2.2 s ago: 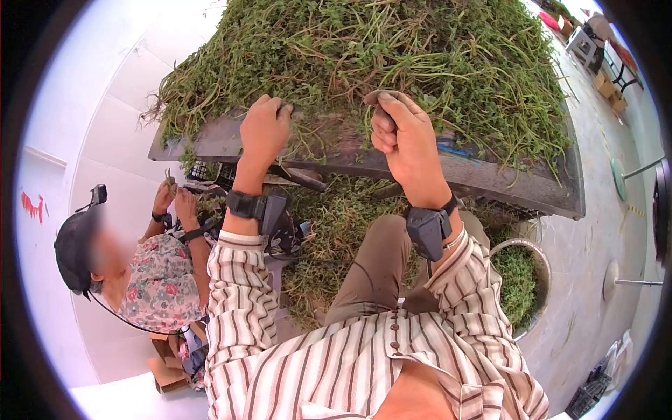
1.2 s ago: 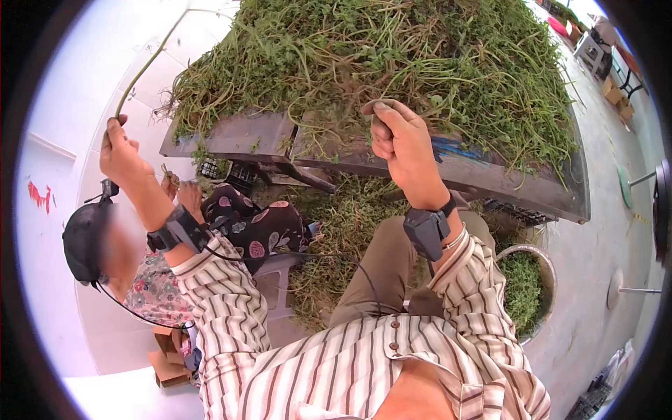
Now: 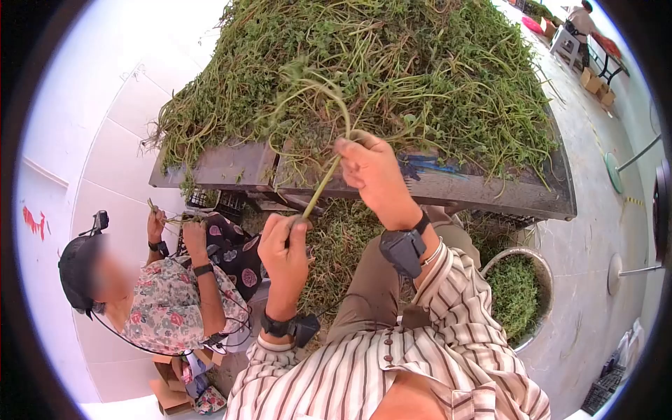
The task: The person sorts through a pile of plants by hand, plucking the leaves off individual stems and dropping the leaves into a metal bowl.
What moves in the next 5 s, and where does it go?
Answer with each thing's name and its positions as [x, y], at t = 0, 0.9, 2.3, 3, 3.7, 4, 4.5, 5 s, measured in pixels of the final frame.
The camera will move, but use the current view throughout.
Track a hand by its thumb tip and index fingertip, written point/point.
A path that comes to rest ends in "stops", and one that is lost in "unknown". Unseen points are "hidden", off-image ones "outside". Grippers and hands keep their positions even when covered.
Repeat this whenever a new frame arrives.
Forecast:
long green plant stem: [334, 168] [335, 196] [280, 221] [265, 238] [391, 244] [614, 293] hidden hidden
small leafy sprig: [296, 78] [368, 120] [474, 153] hidden hidden hidden hidden hidden
left hand: [301, 224]/[303, 221] [275, 248]/[266, 232] [284, 238]/[284, 231] [214, 238]/[225, 220] [302, 250]/[319, 224] [338, 237]/[344, 209] [336, 236]/[342, 216] [358, 201]/[363, 186]
right hand: [335, 145]/[338, 150] [351, 133]/[355, 140] [462, 157]/[459, 162] [553, 293]/[559, 283] [499, 245]/[504, 232] [592, 284]/[589, 280] [573, 223]/[568, 223] [550, 175]/[536, 164]

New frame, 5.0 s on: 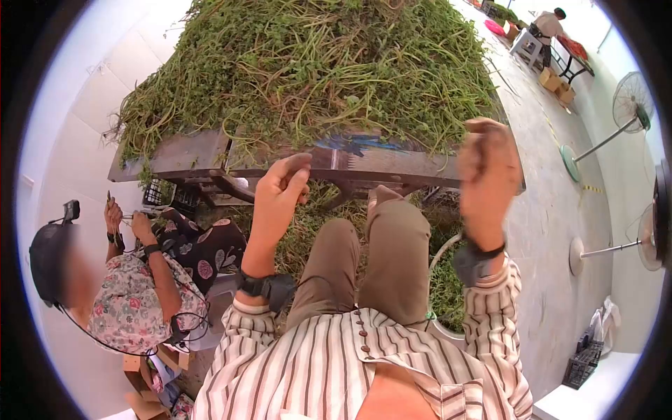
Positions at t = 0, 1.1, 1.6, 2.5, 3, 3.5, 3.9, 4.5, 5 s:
thin curved green stem: hidden hidden hidden hidden [243, 132] [223, 109] [269, 92] [299, 108] [304, 103]
left hand: [303, 170]/[308, 158] [309, 104]/[311, 93] [252, 133]/[251, 130] [221, 182]/[218, 173] [223, 118]/[227, 119] [208, 102]/[211, 98] [251, 107]/[252, 97] [248, 156]/[241, 142] [250, 119]/[245, 102]
right hand: [484, 133]/[470, 125] [352, 79]/[336, 83] [369, 74]/[351, 78] [352, 80]/[338, 84] [348, 79]/[333, 85] [323, 90]/[310, 97] [293, 104]/[288, 120] [309, 99]/[305, 104] [310, 99]/[302, 105]

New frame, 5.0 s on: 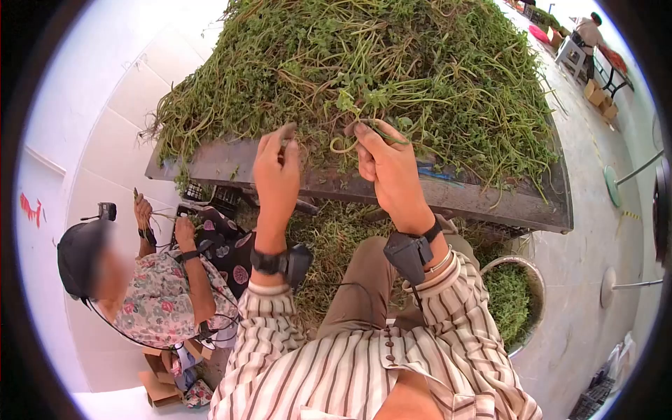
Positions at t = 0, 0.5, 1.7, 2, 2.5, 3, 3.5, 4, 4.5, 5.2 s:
thin curved green stem: [355, 130] [352, 131] [313, 160] [312, 155] [256, 147] [310, 170] [392, 136] [412, 136] [399, 140] [387, 139]
thick branched reddish-green stalk: hidden hidden hidden hidden hidden hidden hidden hidden [315, 32] [339, 91]
left hand: [294, 141]/[288, 121] [320, 176]/[320, 161] [313, 187]/[308, 185] [294, 192]/[295, 192] [228, 197]/[249, 202] [288, 183]/[304, 178] [344, 47]/[339, 38] [360, 32]/[350, 35] [269, 47]/[266, 52] [284, 95]/[279, 83]
right hand: [362, 128]/[352, 132] [350, 137]/[352, 142] [319, 160]/[320, 170] [330, 150]/[326, 161] [311, 184]/[308, 153] [320, 176]/[315, 158] [356, 138]/[351, 132] [373, 133]/[372, 132] [356, 137]/[357, 138] [346, 137]/[347, 138]

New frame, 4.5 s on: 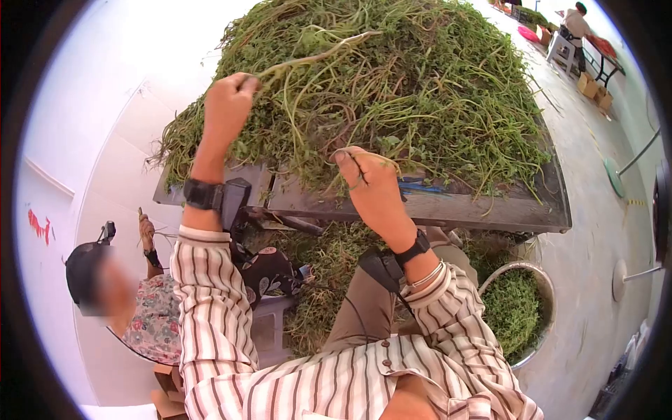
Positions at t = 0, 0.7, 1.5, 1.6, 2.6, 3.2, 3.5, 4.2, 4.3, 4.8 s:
thin curved green stem: [382, 159] [371, 158] [378, 154] [378, 154] [373, 144] [366, 145] hidden hidden hidden hidden
thick branched reddish-green stalk: [299, 62] [327, 116] [353, 102] [355, 101] [266, 12] [284, 125] [273, 137] [289, 164] [285, 166] [283, 165]
left hand: [258, 79]/[257, 83] [276, 123]/[271, 112] [338, 120]/[335, 112] [341, 122]/[338, 114] [241, 19]/[237, 22] [260, 118]/[269, 112] [259, 122]/[268, 119] [278, 145]/[273, 125] [283, 148]/[283, 134] [291, 162]/[292, 146]
right hand: [341, 158]/[343, 160] [331, 159]/[334, 160] [339, 155]/[339, 157] [338, 154]/[338, 156] [337, 153]/[332, 159] [345, 149]/[332, 158] [322, 159]/[313, 166] [303, 178]/[300, 176] [302, 185]/[299, 182] [304, 174]/[306, 176]

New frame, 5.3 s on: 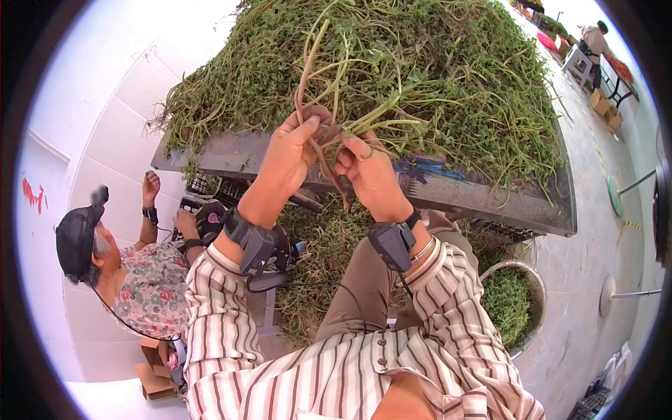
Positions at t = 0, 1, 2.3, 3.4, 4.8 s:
thick branched reddish-green stalk: [307, 128] [232, 102] [325, 96] [247, 106] [297, 89]
left hand: [316, 117]/[323, 110] [215, 86]/[228, 92] [326, 115]/[336, 118] [247, 85]/[259, 98] [312, 120]/[315, 135]
right hand: [346, 132]/[343, 128] [406, 109]/[398, 131] [352, 125]/[340, 132] [390, 123]/[383, 131] [379, 121]/[372, 114]

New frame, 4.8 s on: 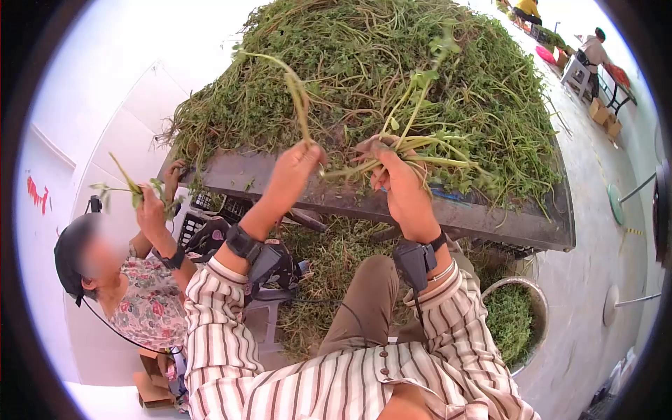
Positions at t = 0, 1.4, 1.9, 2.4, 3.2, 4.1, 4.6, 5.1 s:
thick branched reddish-green stalk: [301, 113] [267, 119] [279, 105] [288, 100] [287, 95] [226, 147] [288, 135] [314, 124]
bunch of leafy green shoots: [410, 149] [400, 152] [377, 157] [385, 153] [379, 147] [378, 151] [386, 145] [392, 144]
left hand: [316, 144]/[318, 158] [266, 98]/[288, 106] [259, 84]/[286, 88] [254, 71]/[283, 88] [262, 73]/[291, 100] [240, 151]/[269, 173] [298, 152]/[307, 156] [322, 152]/[328, 155]
right hand: [379, 146]/[373, 139] [370, 152]/[361, 149] [349, 194]/[339, 186] [361, 194]/[348, 178] [344, 179]/[345, 171] [352, 182]/[353, 179] [360, 182]/[355, 171] [367, 173]/[359, 173]

